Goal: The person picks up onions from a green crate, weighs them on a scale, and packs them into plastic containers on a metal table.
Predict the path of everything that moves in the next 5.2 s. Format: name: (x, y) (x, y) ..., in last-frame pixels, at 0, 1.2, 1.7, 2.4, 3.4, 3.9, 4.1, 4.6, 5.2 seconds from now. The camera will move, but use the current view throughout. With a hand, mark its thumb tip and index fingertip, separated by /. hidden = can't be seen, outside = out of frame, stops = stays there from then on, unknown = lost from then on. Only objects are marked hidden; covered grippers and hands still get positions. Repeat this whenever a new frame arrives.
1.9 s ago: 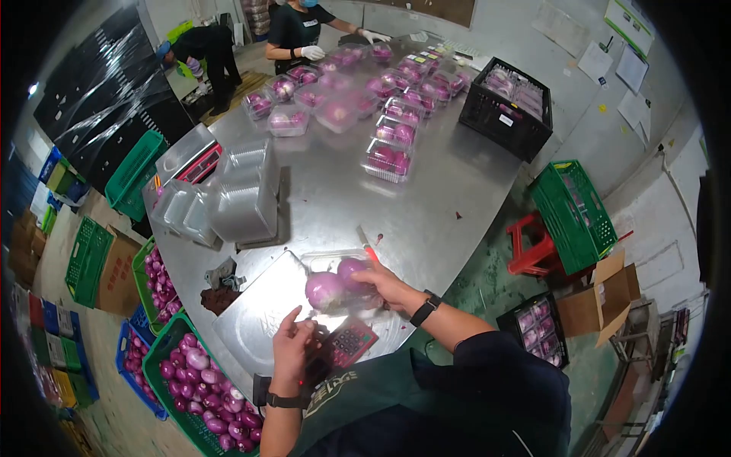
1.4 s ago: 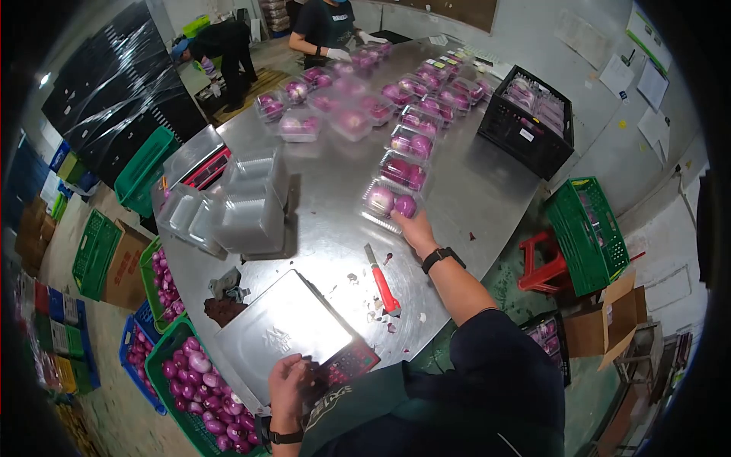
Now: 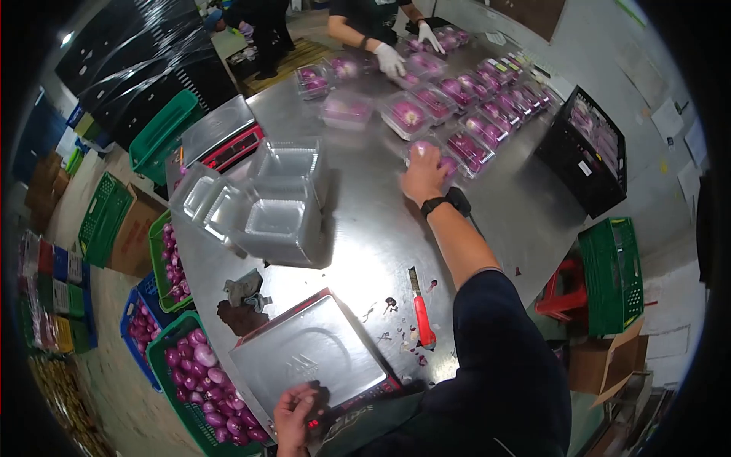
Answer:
clear plastic clamshell container: hidden (261, 238) (286, 371) stops
large purple onion: hidden hidden (202, 420) (180, 435) (223, 434) (266, 430) (269, 428) (281, 426) (294, 436)
small dark red onion: hidden hidden hidden hidden (180, 419) (256, 431) (272, 418) (269, 417) (276, 419)
left hand: (307, 396)/(305, 387) (210, 453)/(208, 453) (218, 414)/(202, 417) (172, 398)/(182, 391) (170, 421)/(169, 405) (280, 438)/(249, 417) (288, 420)/(264, 406) (285, 419)/(267, 407) (282, 432)/(258, 415)
right hand: (407, 173)/(418, 147) (252, 327)/(261, 321) (259, 436)/(248, 423) (194, 444)/(187, 412) (243, 437)/(242, 393) (280, 420)/(278, 379) (283, 418)/(277, 379) (297, 411)/(278, 395) (289, 350)/(307, 313)

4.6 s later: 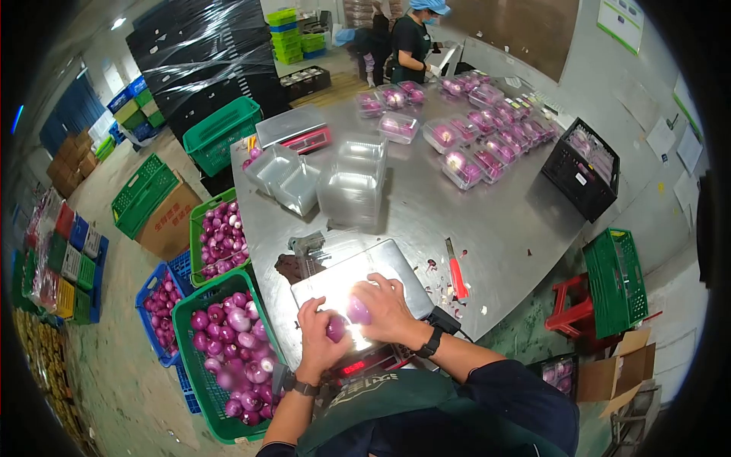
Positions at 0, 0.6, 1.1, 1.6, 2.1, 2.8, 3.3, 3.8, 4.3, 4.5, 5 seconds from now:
clear plastic clamshell container: (347, 299) (347, 299) (354, 318) (367, 306) (411, 276) (414, 148) hidden hidden hidden hidden hidden
large purple onion: (363, 305) (378, 307) (378, 307) (378, 307) (436, 258) (419, 147) hidden hidden hidden hidden hidden
small dark red onion: (335, 327) (343, 326) (343, 326) (343, 326) (404, 274) (416, 134) hidden hidden hidden hidden hidden
clear plastic clamshell container: hidden hidden hidden hidden hidden hidden (349, 177) (323, 212) (351, 293) stops
purple onion: hidden hidden hidden hidden hidden hidden hidden (221, 409) (230, 396) (224, 396) (260, 363)
left hand: (348, 333)/(336, 314) (340, 351)/(315, 337) (326, 352)/(320, 353) (341, 335)/(335, 322) (380, 305)/(372, 293) (279, 363)/(278, 362) (255, 395)/(256, 395) (227, 420)/(221, 421) (234, 409)/(227, 399) (228, 397)/(224, 394) (249, 360)/(265, 361)
right hand: (363, 321)/(354, 294) (363, 266)/(376, 244) (399, 331)/(388, 290) (412, 307)/(416, 289) (436, 265)/(433, 261) (397, 167)/(407, 156) (342, 200)/(357, 200) (339, 267)/(344, 260) (318, 355)/(310, 338) (282, 361)/(273, 345) (258, 382)/(255, 344)

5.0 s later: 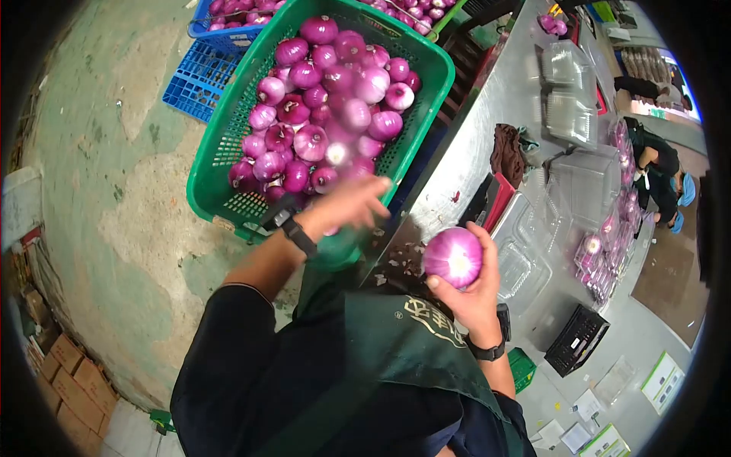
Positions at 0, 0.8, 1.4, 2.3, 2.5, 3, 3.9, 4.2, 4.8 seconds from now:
clear plastic clamshell container: (525, 251) (525, 251) (525, 251) (525, 251) (525, 251) (525, 251) (525, 251) (524, 256) (508, 273)
purple onion: (453, 257) (529, 284) (536, 302) (527, 280) (523, 279) (517, 268) (511, 263) stops
pale purple and white onion: hidden (334, 176) (449, 242) (498, 265) (489, 259) (489, 257) (496, 251) stops
left hand: (386, 183)/(385, 190) (337, 187)/(354, 165) (507, 313)/(519, 263) (525, 321)/(536, 322) (517, 312)/(529, 316) (523, 312)/(534, 310) (451, 250)/(449, 242) (362, 285)/(359, 271) (503, 289)/(499, 289)
right hand: (429, 279)/(470, 226) (517, 304)/(550, 261) (538, 332)/(566, 301) (536, 313)/(563, 304) (534, 313)/(562, 304) (526, 305)/(556, 292) (550, 302)/(557, 297) (562, 282)/(560, 274) (517, 343)/(547, 313)

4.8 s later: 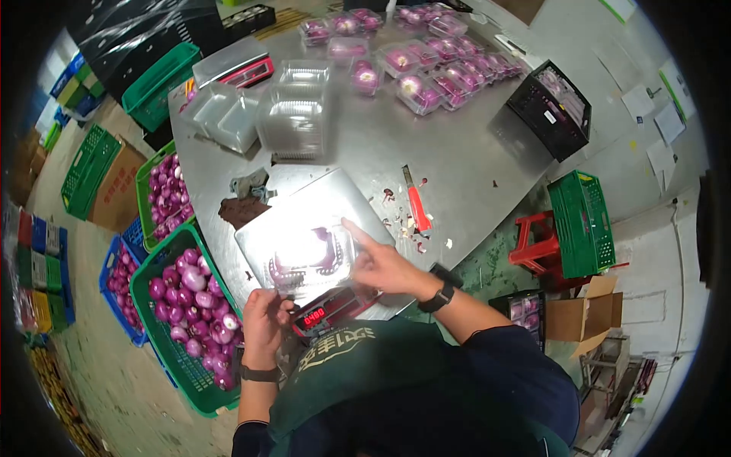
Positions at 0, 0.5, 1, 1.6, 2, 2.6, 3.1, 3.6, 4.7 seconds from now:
clear plastic clamshell container: (306, 258) (321, 238) (376, 167) hidden hidden hidden hidden hidden (391, 109)
purple onion: (322, 249) (322, 249) (390, 172) hidden hidden hidden hidden hidden (396, 114)
pale purple and white onion: (287, 267) (287, 267) (361, 160) hidden hidden hidden hidden hidden (386, 99)
clear plastic clamshell container: hidden hidden hidden hidden (304, 104) (309, 238) stops
large magenta onion: hidden hidden hidden hidden hidden (237, 315) (190, 349) (270, 266) (277, 270)
left hand: (271, 291)/(271, 295) (285, 270)/(282, 274) (321, 223)/(320, 226) (217, 369)/(220, 369) (235, 360)/(236, 361) (250, 326)/(235, 309) (198, 358)/(192, 326) (214, 344)/(219, 345) (190, 342)/(196, 325)
right hand: (360, 284)/(343, 232) (365, 256)/(364, 232) (404, 158)/(396, 165) (304, 110)/(304, 94) (281, 121)/(295, 116) (295, 310)/(275, 281) (228, 354)/(202, 325) (281, 253)/(284, 227) (294, 248)/(296, 228)

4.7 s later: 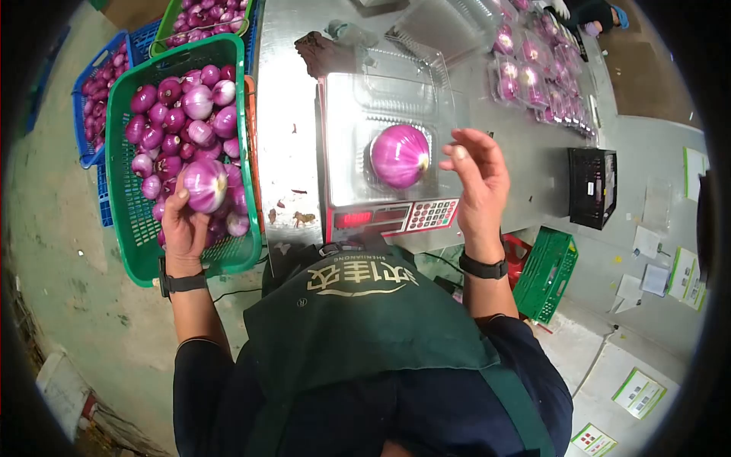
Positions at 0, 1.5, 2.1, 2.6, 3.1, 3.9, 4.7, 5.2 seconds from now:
clear plastic clamshell container: (396, 131) (396, 131) (404, 162) (461, 146) (488, 120) (487, 78) stops
large magenta onion: (400, 155) (412, 161) (407, 167) (467, 143) (500, 107) (515, 60) hidden hidden
light purple onion: (204, 185) (448, 159) (463, 178) (500, 156) (516, 128) (521, 81) hidden hidden
tall stack of clear clamshell containers: (445, 29) (445, 29) (445, 29) (445, 29) (445, 29) (463, 12) outside outside
left hand: (181, 188)/(198, 164) (418, 195)/(406, 137) (372, 193)/(368, 191) (452, 170)/(433, 153) (407, 15)/outside outside (193, 155)/(184, 154) (170, 286)/(168, 288)
right hand: (453, 151)/(462, 131) (455, 161)/(484, 130) (467, 224)/(477, 175) (506, 184)/(498, 169) (524, 138)/(505, 132) (443, 27)/(459, 25) (424, 2)/(438, 5) (439, 32)/(446, 34)

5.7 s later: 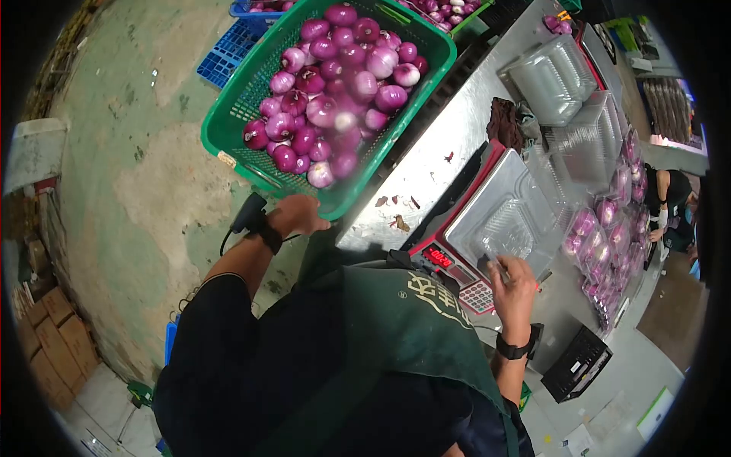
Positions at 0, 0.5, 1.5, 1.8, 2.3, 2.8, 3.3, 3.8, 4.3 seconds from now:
striped purple onion: hidden hidden (349, 145) (347, 148) (422, 172) (471, 191) (533, 241) (553, 277) (540, 274)
whitish purple onion: (282, 83) (282, 83) (282, 83) (282, 83) (282, 83) (296, 60) (335, 77) (497, 221) (501, 245)
left hand: (327, 224)/(311, 213) (293, 275)/(293, 273) (343, 173)/(357, 155) (342, 153)/(356, 135) (388, 135)/(402, 125) (302, 69)/(298, 44) (311, 67)/(333, 43) (500, 263)/(539, 227) (510, 270)/(535, 251)
right hand: (494, 265)/(500, 259) (485, 265)/(492, 259) (494, 269)/(510, 259) (467, 216)/(481, 202) (400, 186)/(435, 148) (496, 189)/(467, 170) (568, 256)/(544, 214) (532, 285)/(572, 266) (522, 282)/(558, 272)

